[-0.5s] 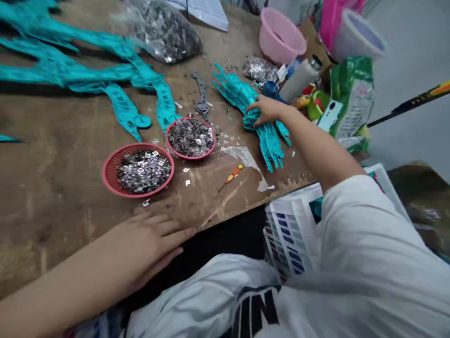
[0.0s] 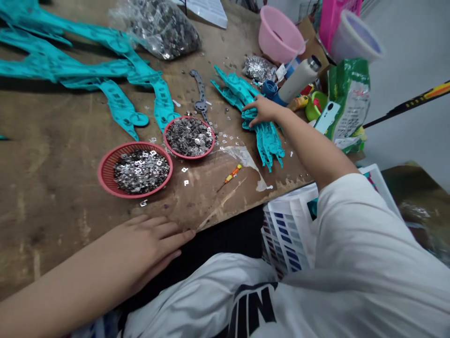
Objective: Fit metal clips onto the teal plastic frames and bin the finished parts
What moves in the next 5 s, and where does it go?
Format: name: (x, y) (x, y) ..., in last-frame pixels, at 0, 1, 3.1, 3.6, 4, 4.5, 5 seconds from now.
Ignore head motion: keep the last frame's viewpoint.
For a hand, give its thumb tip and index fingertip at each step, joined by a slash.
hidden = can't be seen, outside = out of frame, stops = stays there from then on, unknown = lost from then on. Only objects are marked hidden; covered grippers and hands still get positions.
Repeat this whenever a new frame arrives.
stack of teal plastic frames: (252, 109) (261, 113) hidden outside stops
right hand: (243, 132)/(241, 110) (253, 130)/(255, 112) unknown

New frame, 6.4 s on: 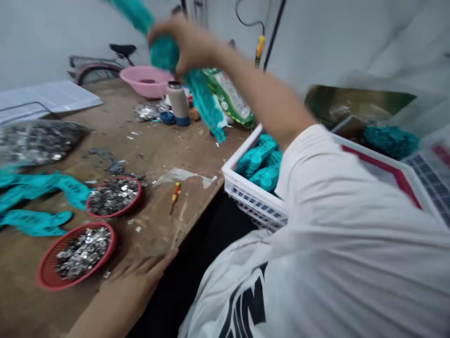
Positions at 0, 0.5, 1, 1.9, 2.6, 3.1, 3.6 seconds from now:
pair of teal plastic frames: (169, 54) (257, 134) (303, 176) hidden hidden hidden hidden
pile of teal plastic frames: (32, 195) (32, 195) (32, 195) (32, 195) (32, 195) outside outside

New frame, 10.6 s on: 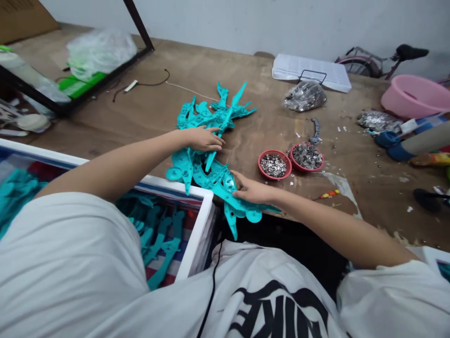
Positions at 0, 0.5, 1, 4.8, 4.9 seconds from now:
bunch of teal plastic frames: (204, 133) (203, 137) (193, 141) hidden hidden
teal plastic frame: (226, 188) (265, 198) (329, 185) (270, 191) (270, 191)
left hand: (220, 150)/(219, 153) (223, 146)/(218, 150) (219, 156)/(222, 154) (275, 161)/(269, 157) (272, 162)/(270, 157)
right hand: (232, 194)/(229, 169) (282, 208)/(269, 203) (349, 200)/(341, 202) (292, 197)/(292, 195) (292, 196)/(291, 195)

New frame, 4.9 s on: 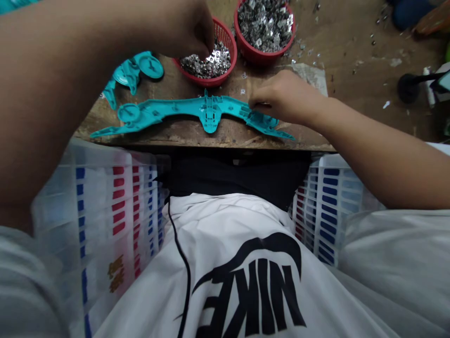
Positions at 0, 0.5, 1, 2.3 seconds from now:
small metal clip: hidden (212, 54) (248, 54) hidden
left hand: (201, 48)/(200, 43) (203, 45)/(206, 42) (242, 57)/(251, 25) (219, 57)/(206, 58)
right hand: (246, 115)/(247, 115) (245, 111)/(240, 115) (245, 70)/(228, 47) (252, 89)/(246, 88)

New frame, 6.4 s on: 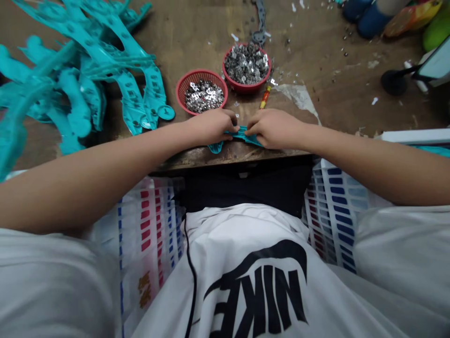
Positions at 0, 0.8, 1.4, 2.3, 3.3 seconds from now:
teal plastic frame: (218, 140) (265, 83) (344, 40) stops
teal plastic frame: hidden hidden outside (246, 135) (244, 133)
left hand: (229, 136)/(233, 136) (178, 89)/(158, 82) (215, 68)/(206, 21) (224, 138)/(244, 140) (207, 92)/(204, 91)
right hand: (254, 136)/(243, 139) (321, 88)/(306, 74) unknown

